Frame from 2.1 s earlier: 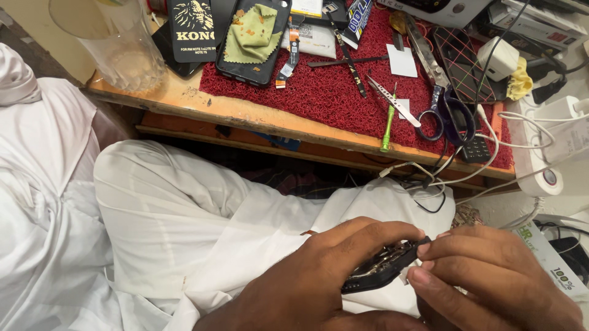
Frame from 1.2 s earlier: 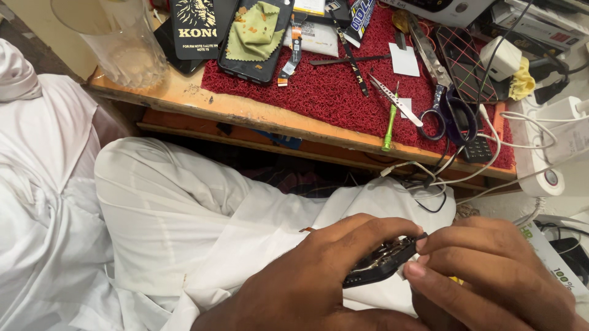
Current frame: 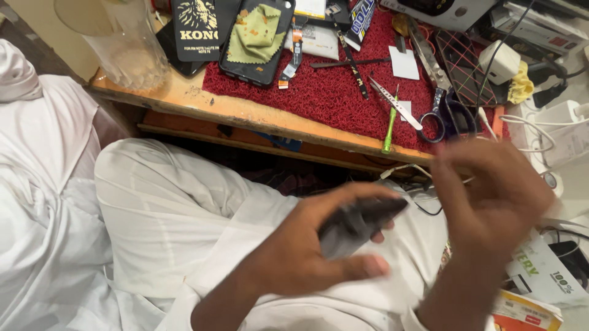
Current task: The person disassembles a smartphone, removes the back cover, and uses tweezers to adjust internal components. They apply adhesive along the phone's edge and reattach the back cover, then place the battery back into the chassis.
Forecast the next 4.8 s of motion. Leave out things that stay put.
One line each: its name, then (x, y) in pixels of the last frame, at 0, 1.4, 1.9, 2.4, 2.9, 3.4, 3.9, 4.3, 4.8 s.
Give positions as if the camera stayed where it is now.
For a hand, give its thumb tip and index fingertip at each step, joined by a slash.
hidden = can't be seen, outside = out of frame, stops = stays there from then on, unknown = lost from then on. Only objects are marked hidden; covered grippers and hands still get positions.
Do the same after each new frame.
black smartphone without back cover: (359, 225) (316, 201) (339, 208) (343, 219) (331, 200) (329, 193) (318, 225) (321, 228) (328, 237)
left hand: (390, 272)/(397, 197) (260, 148)/(332, 148) (308, 171)/(333, 131) (329, 206)/(314, 127) (324, 206)/(302, 128) (322, 204)/(299, 133) (300, 212)/(289, 193) (304, 217)/(290, 202) (305, 222)/(290, 209)
right hand: (431, 156)/(441, 149) (361, 215)/(324, 212) (370, 205)/(345, 201) (362, 202)/(348, 222) (354, 247)/(353, 195) (349, 233)/(348, 197) (347, 254)/(338, 226) (349, 262)/(339, 234) (348, 267)/(341, 236)

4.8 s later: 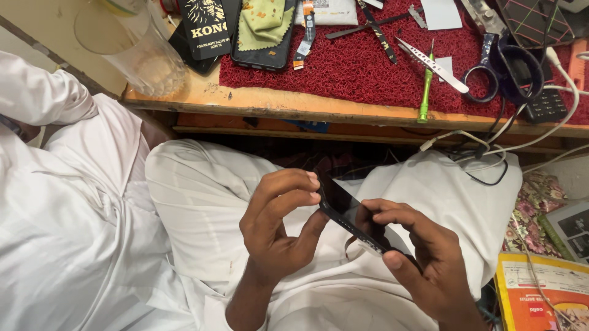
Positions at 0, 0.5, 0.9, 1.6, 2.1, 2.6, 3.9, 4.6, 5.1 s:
black smartphone without back cover: (359, 221) (343, 213) (316, 211) (307, 206) (313, 209) (294, 250) (286, 266) stops
T7000 adhesive tube with blue nozzle: outside outside outside outside outside (462, 131) (413, 212) (390, 209) (429, 199)
left hand: (333, 207)/(314, 197) (329, 205)/(301, 166) (285, 191)/(294, 158) (303, 175)/(304, 154) (319, 177)/(318, 158) (321, 244)/(325, 217) (330, 223)/(329, 213) (339, 219)/(346, 212) (341, 56)/(335, 69)
right hand: (384, 251)/(376, 218) (389, 241)/(369, 221) (349, 215)/(335, 207) outside outside (499, 102)/(474, 98) (423, 205)/(423, 189) (403, 199)/(393, 199) (441, 193)/(438, 185)

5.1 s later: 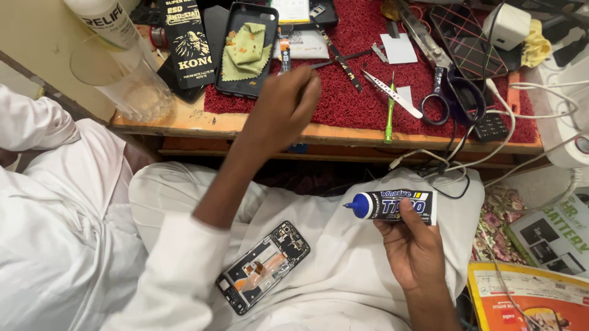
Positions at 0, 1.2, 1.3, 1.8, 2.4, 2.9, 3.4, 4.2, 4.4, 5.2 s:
black smartphone without back cover: (263, 268) (263, 268) (263, 268) (263, 268) (263, 268) (263, 268) (268, 258) (280, 236) (294, 225) (292, 202)
T7000 adhesive tube with blue nozzle: (396, 206) (370, 209) (368, 209) (368, 222) (380, 219) (381, 214) (377, 213) (387, 207) (396, 201) (410, 214)
left hand: (314, 85)/(310, 95) (336, 230)/(333, 219) (332, 234)/(331, 223) (307, 220)/(307, 213) (264, 205)/(257, 223) (278, 224)/(270, 230) (288, 243)/(276, 236) (297, 200)/(303, 200) (303, 190)/(305, 193) (295, 222)/(306, 221)
right hand: (409, 203)/(406, 196) (384, 205)/(373, 202) (380, 201)/(367, 201) (384, 207)/(365, 206) (386, 209)/(367, 212) (383, 206)/(366, 205) (381, 204)/(362, 204) (392, 196)/(373, 195) (402, 191)/(381, 187) (412, 201)/(384, 200)

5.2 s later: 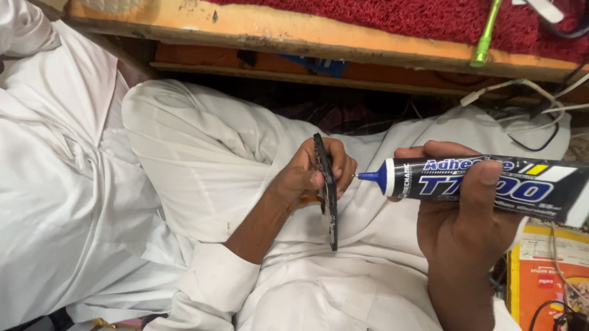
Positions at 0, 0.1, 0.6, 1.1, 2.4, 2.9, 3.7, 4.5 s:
black smartphone without back cover: (328, 191) (327, 193) (327, 193) (316, 210) hidden hidden hidden hidden
T7000 adhesive tube with blue nozzle: (483, 186) (477, 191) (471, 189) outside (557, 242) (537, 247) outside outside
left hand: (318, 178)/(330, 175) (320, 183)/(332, 177) (323, 185)/(335, 179) (278, 137)/(304, 136) (316, 262)/(338, 219) (322, 286)/(335, 237) (522, 16)/outside outside
right hand: (493, 168)/(444, 160) (488, 169)/(444, 165) (481, 169)/(433, 163) outside outside/(517, 168) outside/(510, 189) outside outside

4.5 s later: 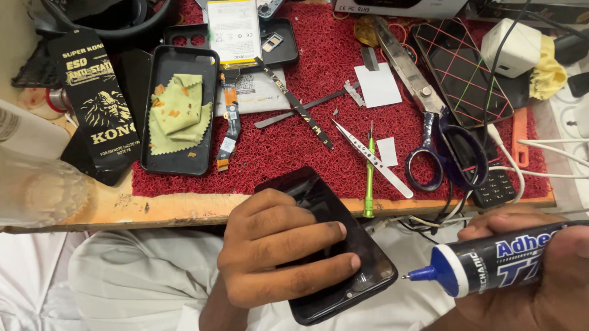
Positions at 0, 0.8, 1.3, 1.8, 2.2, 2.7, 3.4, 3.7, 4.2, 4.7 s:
black smartphone without back cover: (327, 244) (209, 226) (204, 236) (208, 239) (209, 237) (270, 243) (280, 247) (277, 247) (278, 247) (266, 250)
T7000 adhesive tube with blue nozzle: (515, 259) (403, 202) (386, 209) (392, 215) (418, 219) (492, 243) (498, 254) (517, 245) (500, 252) (495, 255)
left hand: (349, 271)/(359, 254) (209, 272)/(203, 227) (213, 270)/(212, 247) (219, 262)/(224, 248) (241, 270)/(231, 239) (290, 267)/(295, 243) (300, 275)/(301, 248) (300, 277)/(302, 249) (297, 277)/(299, 250) (289, 282)/(291, 254)
right hand: (536, 248)/(499, 232) (445, 180)/(395, 185) (419, 180)/(370, 189) (425, 183)/(372, 190) (429, 185)/(405, 186) (462, 214)/(480, 200) (464, 227)/(494, 215) (505, 218)/(509, 206) (442, 235)/(489, 218) (551, 238)/(485, 227)

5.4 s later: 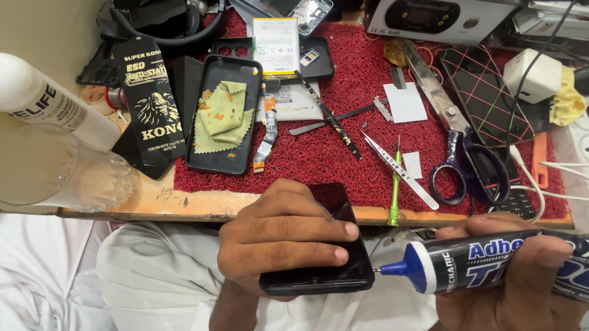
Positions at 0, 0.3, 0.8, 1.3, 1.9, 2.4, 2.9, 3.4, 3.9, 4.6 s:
black smartphone without back cover: (318, 241) (314, 238) (310, 237) (295, 236) (293, 237) (293, 236) (294, 236) (292, 237) (301, 238) (329, 247)
T7000 adhesive tube with blue nozzle: (506, 264) (496, 254) (479, 248) (459, 235) (451, 232) (451, 233) (451, 239) (450, 244) (466, 261) (518, 291)
left hand: (339, 269)/(343, 251) (335, 264)/(340, 249) (322, 267)/(333, 248) (297, 261)/(313, 248) (296, 262)/(308, 249) (291, 260)/(307, 247) (295, 265)/(312, 246) (295, 261)/(315, 245) (320, 261)/(328, 244) (352, 274)/(354, 250)
right hand: (554, 242)/(490, 235) (542, 237)/(478, 234) (521, 223)/(468, 223) (483, 204)/(438, 211) (470, 201)/(436, 207) (473, 202)/(440, 208) (477, 214)/(432, 223) (466, 227)/(435, 220) (457, 225)/(463, 208) (512, 246)/(528, 225)

